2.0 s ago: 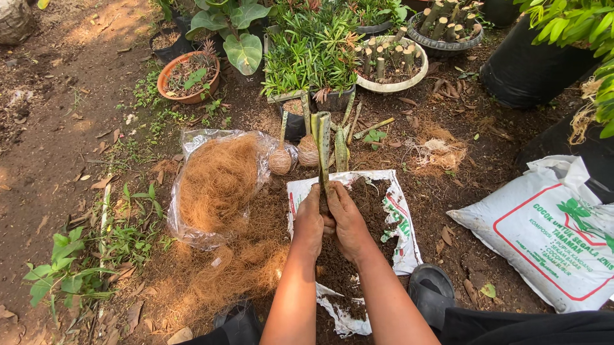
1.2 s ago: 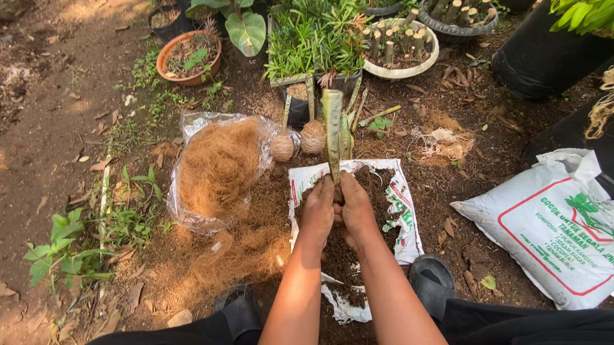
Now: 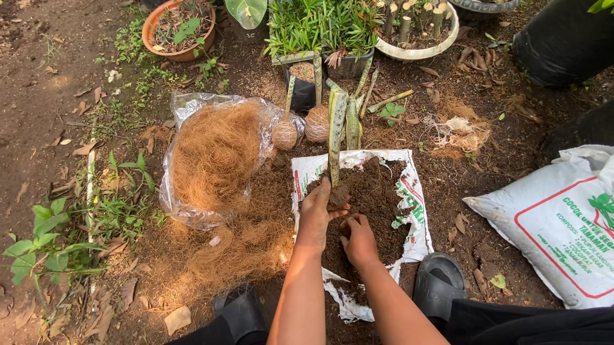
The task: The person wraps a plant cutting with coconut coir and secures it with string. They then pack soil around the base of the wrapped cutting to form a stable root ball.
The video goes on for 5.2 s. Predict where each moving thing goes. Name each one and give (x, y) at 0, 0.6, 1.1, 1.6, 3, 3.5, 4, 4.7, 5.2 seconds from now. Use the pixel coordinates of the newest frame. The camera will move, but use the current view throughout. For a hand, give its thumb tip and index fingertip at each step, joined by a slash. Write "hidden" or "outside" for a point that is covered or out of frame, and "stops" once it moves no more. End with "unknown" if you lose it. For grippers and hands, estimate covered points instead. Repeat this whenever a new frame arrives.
snake plant cutting with soil ball: (336, 150) (306, 147) (335, 136) (340, 133) (338, 144) (353, 157) (364, 148) (325, 153) (350, 145)
left hand: (326, 180)/(341, 189) (306, 178)/(328, 187) (308, 178)/(333, 182) (311, 175)/(329, 171) (307, 176)/(327, 172) (309, 167)/(332, 198) (332, 170)/(351, 175) (323, 172)/(341, 182) (316, 171)/(348, 178)
right hand: (342, 240)/(345, 225) (365, 196)/(360, 191) (328, 191)/(334, 183) (326, 191)/(328, 184) (361, 171)/(343, 163) (331, 198)/(322, 177) (341, 179)/(340, 154) (348, 184)/(340, 171) (342, 186)/(348, 166)

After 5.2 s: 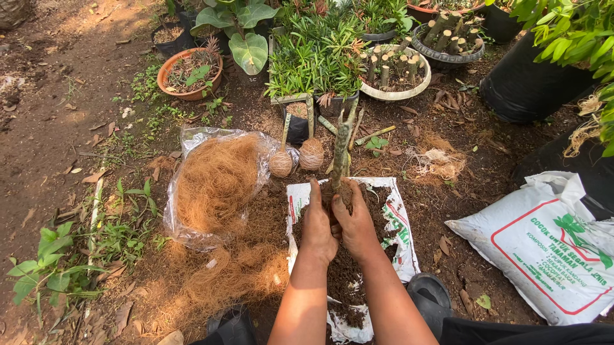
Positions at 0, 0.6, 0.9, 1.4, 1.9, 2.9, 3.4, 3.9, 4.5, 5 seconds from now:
snake plant cutting with soil ball: (341, 163) (312, 172) (329, 188) (326, 185) (368, 173) (404, 178) (359, 166) (294, 183) (324, 170) (340, 174)
left hand: (312, 186)/(340, 192) (312, 189)/(331, 191) (318, 194)/(341, 198) (318, 193)/(342, 192) (321, 190)/(344, 188) (319, 192)/(330, 197) (330, 192)/(340, 196) (306, 196)/(320, 196) (323, 196)/(333, 220) (318, 194)/(333, 206)
right hand: (335, 198)/(340, 182) (330, 200)/(325, 186) (352, 198)/(323, 192) (342, 188)/(322, 194) (362, 187)/(337, 183) (402, 185)/(371, 193) (372, 185)/(356, 187) (342, 185)/(335, 187) (343, 193)/(337, 204) (347, 195)/(322, 189)

